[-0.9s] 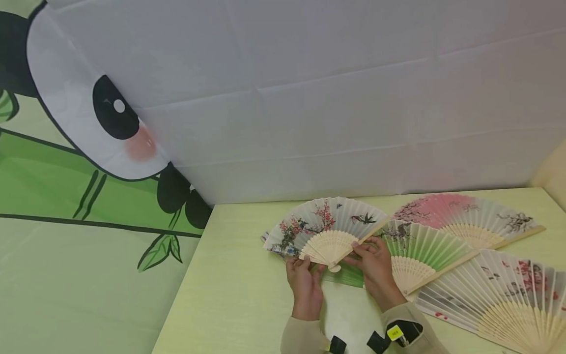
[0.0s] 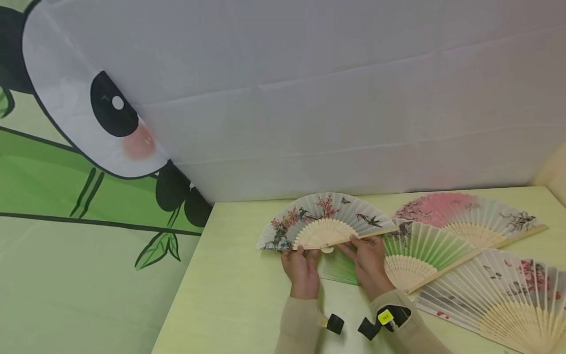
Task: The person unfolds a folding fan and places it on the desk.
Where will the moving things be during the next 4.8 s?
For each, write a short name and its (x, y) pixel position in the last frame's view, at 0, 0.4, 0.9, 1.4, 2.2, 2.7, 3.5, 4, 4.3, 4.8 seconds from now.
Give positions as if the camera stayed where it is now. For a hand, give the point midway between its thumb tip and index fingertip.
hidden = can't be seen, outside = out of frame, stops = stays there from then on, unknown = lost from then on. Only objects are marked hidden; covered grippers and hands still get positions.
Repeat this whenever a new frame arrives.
grey folding fan with red blossoms: (275, 244) (275, 244) (275, 244) (275, 244) (275, 244) (282, 255) (302, 253) (327, 252) (334, 249) (335, 243)
left hand: (289, 243) (290, 239) (298, 235) (287, 240) (259, 250) (258, 259) (294, 247) (321, 248) (322, 249) (309, 246)
right hand: (347, 235) (343, 230) (342, 230) (341, 232) (291, 263) (283, 258) (305, 262) (324, 252) (333, 250) (345, 244)

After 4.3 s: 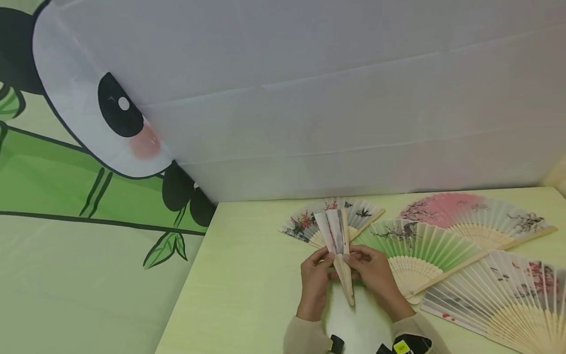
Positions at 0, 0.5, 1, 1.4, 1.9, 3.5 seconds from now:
grey folding fan with red blossoms: (339, 251) (340, 244) (338, 239) (338, 236) (334, 235) hidden
left hand: (326, 249) (312, 246) (301, 248) (294, 250) (288, 254) unknown
right hand: (337, 251) (349, 244) (356, 246) (359, 247) (354, 249) unknown

